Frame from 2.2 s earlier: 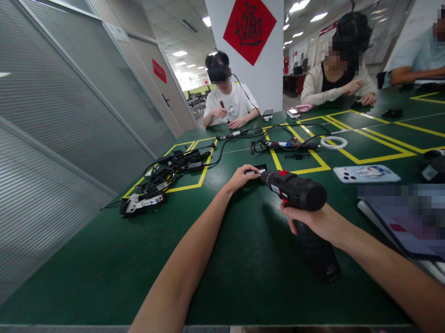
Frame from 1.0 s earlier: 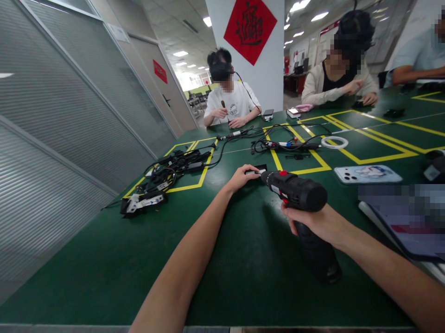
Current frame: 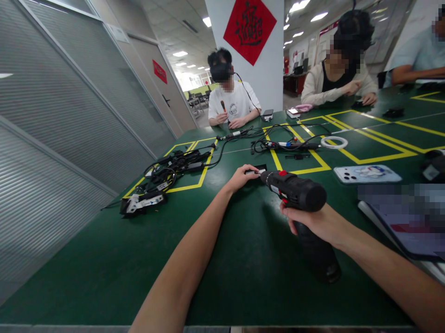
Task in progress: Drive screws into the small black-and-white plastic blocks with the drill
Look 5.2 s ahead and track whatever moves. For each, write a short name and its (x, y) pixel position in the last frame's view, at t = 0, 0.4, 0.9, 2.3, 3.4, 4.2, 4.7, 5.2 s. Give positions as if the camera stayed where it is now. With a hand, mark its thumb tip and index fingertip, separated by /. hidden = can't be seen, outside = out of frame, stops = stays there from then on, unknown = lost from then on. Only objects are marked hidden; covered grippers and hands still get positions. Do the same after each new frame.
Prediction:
black and red cordless drill: (305, 207) (305, 207) (305, 208) (304, 208) (305, 207) (306, 207) (306, 208) (315, 205)

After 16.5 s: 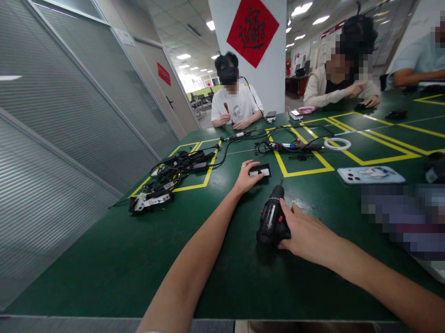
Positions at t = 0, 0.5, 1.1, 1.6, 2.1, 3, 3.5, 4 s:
black and red cordless drill: (277, 226) (290, 237) stops
black plastic block: (261, 171) (262, 173) (266, 174) (265, 172) (268, 169) (150, 235) hidden hidden
white plastic block: (261, 172) (263, 173) (266, 172) (263, 174) (269, 174) (265, 183) stops
left hand: (263, 177)/(261, 164) (262, 179)/(264, 169) (271, 184)/(269, 166) (262, 180)/(262, 170) (268, 182)/(268, 171) (153, 234)/(142, 235) unknown
right hand: (280, 246)/(279, 200) (268, 172)/(269, 166) (278, 171)/(274, 159) (276, 175)/(272, 166) (275, 176)/(269, 172) (265, 186)/(264, 186) (265, 187)/(264, 185) (264, 186)/(261, 183)

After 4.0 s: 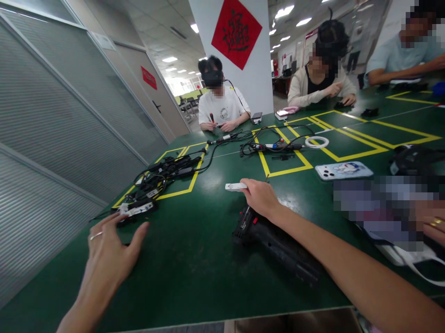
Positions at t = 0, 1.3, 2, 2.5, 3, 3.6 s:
white plastic block: (236, 187) (81, 263) (106, 252) (121, 245) (118, 247) (113, 250)
left hand: (148, 228)/(130, 215) (100, 253)/(95, 257) unknown
right hand: (243, 189)/(240, 186) (235, 196)/(234, 193) (235, 196)/(235, 194) (240, 195)/(234, 191) (247, 186)/(238, 174) (245, 194)/(243, 169)

